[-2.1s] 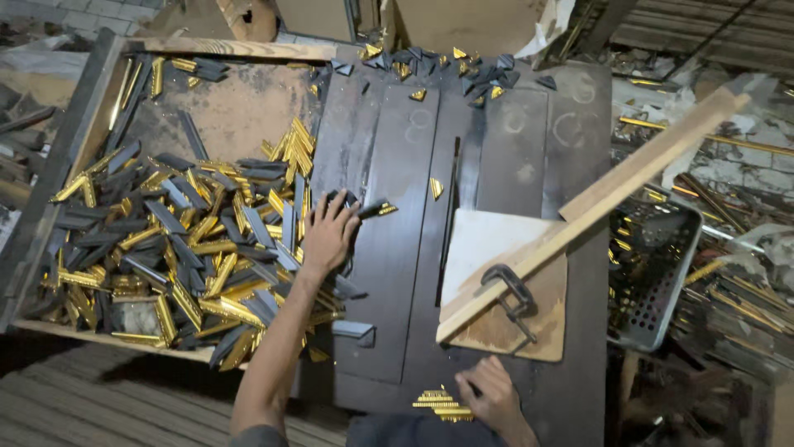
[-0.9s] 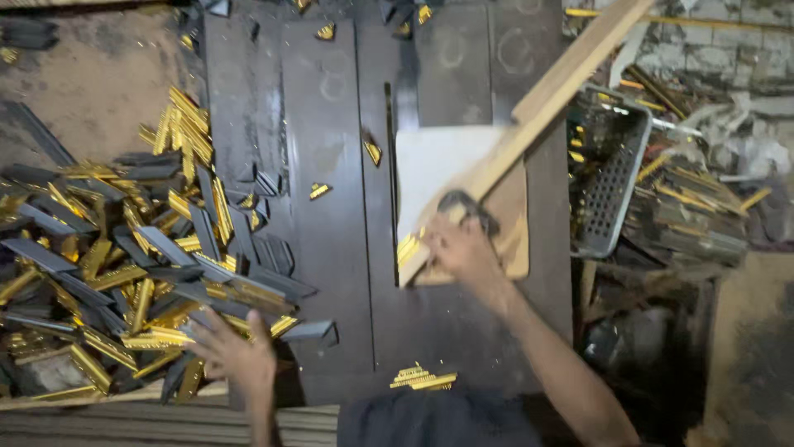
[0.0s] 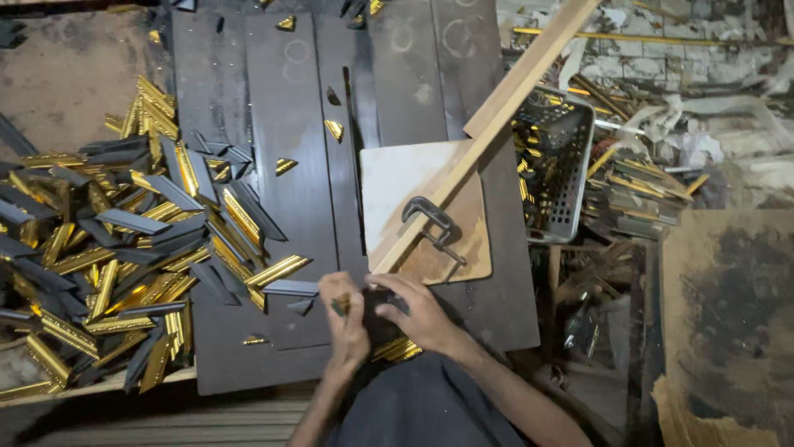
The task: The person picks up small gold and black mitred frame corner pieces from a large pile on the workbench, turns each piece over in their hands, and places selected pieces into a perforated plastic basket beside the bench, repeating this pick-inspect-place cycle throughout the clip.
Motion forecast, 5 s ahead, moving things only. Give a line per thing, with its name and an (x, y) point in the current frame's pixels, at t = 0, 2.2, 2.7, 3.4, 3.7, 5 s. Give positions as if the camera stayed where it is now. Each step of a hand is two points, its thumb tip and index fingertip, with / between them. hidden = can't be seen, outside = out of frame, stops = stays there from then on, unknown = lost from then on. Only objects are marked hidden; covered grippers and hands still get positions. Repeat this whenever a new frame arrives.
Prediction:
gold and black moulding piece: (340, 304) hidden hidden (349, 266) (380, 244) hidden
gold and black moulding piece: hidden hidden hidden (303, 276) (303, 276) (375, 240)

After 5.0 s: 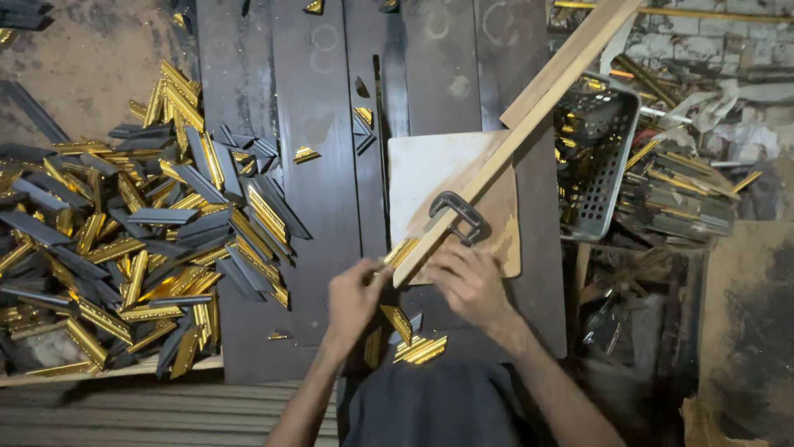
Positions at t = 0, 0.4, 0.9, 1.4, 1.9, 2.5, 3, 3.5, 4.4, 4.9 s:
wooden mitre sled with C-clamp: (469, 190) (458, 102) (471, 191) (472, 195) (466, 132) (470, 194) (470, 195) (464, 154) (469, 200) (469, 202)
gold and black moulding piece: (399, 253) (392, 161) (401, 263) hidden hidden hidden hidden hidden hidden hidden
gold and black moulding piece: hidden hidden (255, 244) (366, 260) (389, 205) (395, 291) hidden hidden hidden hidden
gold and black moulding piece: hidden hidden hidden (263, 265) (263, 265) (252, 272) (390, 281) (393, 220) hidden hidden
gold and black moulding piece: hidden hidden hidden (278, 283) (278, 283) (278, 283) (278, 283) (278, 283) (369, 316) (399, 263)
left hand: (389, 267)/(381, 262) (286, 251)/(261, 245) (267, 248)/(255, 247) (360, 271)/(352, 266) (352, 258)/(346, 252) (270, 276)/(258, 275) (380, 284)/(376, 275) (362, 266)/(353, 248) (408, 336)/(418, 334) (383, 275)/(378, 263)
right hand: (431, 280)/(424, 265) (421, 178)/(403, 158) (420, 259)/(408, 249) (430, 289)/(428, 275) (424, 199)/(407, 186) (405, 291)/(403, 281) (419, 268)/(417, 253) (424, 216)/(417, 202) (401, 327)/(394, 300) (434, 268)/(432, 251)

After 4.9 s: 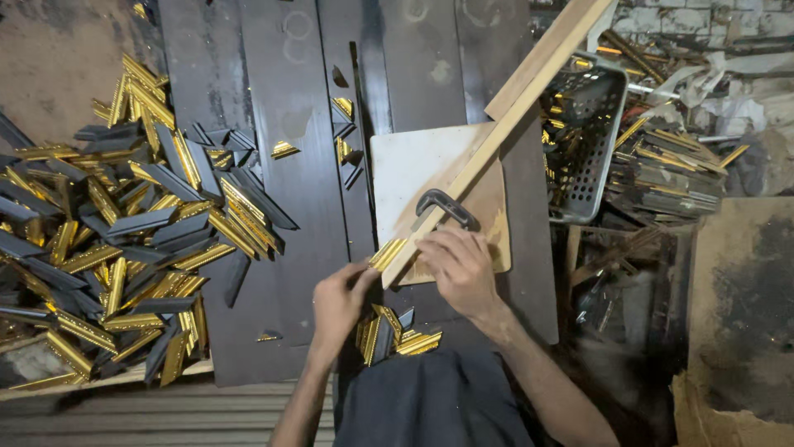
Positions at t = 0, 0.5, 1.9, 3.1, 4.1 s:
wooden mitre sled with C-clamp: (454, 189) (445, 110) (455, 184) stops
gold and black moulding piece: (387, 255) (380, 177) hidden hidden hidden
gold and black moulding piece: hidden hidden (394, 269) (385, 307) hidden
gold and black moulding piece: hidden hidden hidden (313, 248) (389, 256)
left hand: (372, 267)/(367, 255) (284, 232)/(246, 213) (383, 289)/(375, 279) (297, 265)/(292, 258) (266, 253)/(245, 241)
right hand: (422, 257)/(420, 241) (402, 179)/(399, 170) (404, 257)/(405, 244) (405, 300)/(398, 295) (411, 268)/(389, 238)

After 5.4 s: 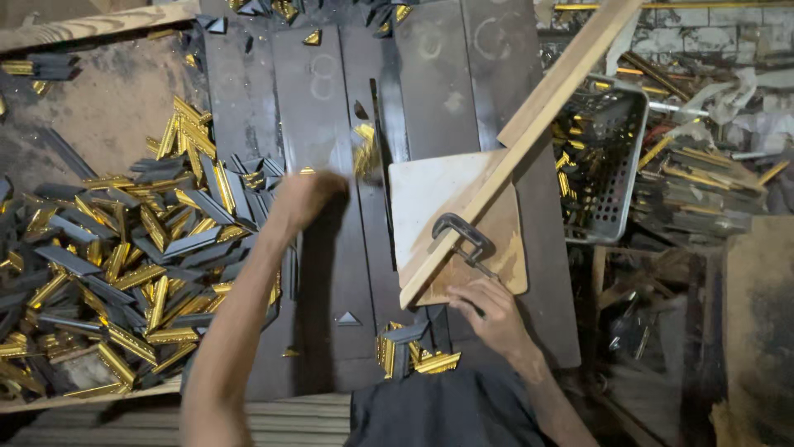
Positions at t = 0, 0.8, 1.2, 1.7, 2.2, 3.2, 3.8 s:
wooden mitre sled with C-clamp: (471, 209) (470, 213) (458, 113) (468, 199) (470, 205) stops
gold and black moulding piece: hidden (415, 266) (395, 177) (420, 296) (444, 330) stops
gold and black moulding piece: hidden hidden hidden (281, 213) (392, 273) (410, 283) hidden
gold and black moulding piece: hidden hidden hidden hidden (272, 275) (277, 255) (408, 284)
left hand: (338, 184)/(344, 174) (408, 279)/(401, 279) (313, 222)/(294, 209) (290, 216)/(287, 207) (381, 280)/(374, 269) (272, 264)/(257, 249) (392, 296)/(382, 280)
right hand: (452, 305)/(453, 291) (446, 295)/(442, 282) (418, 184)/(405, 174) (420, 296)/(419, 286) (447, 303)/(447, 290) (419, 285)/(415, 271) (441, 269)/(436, 254)

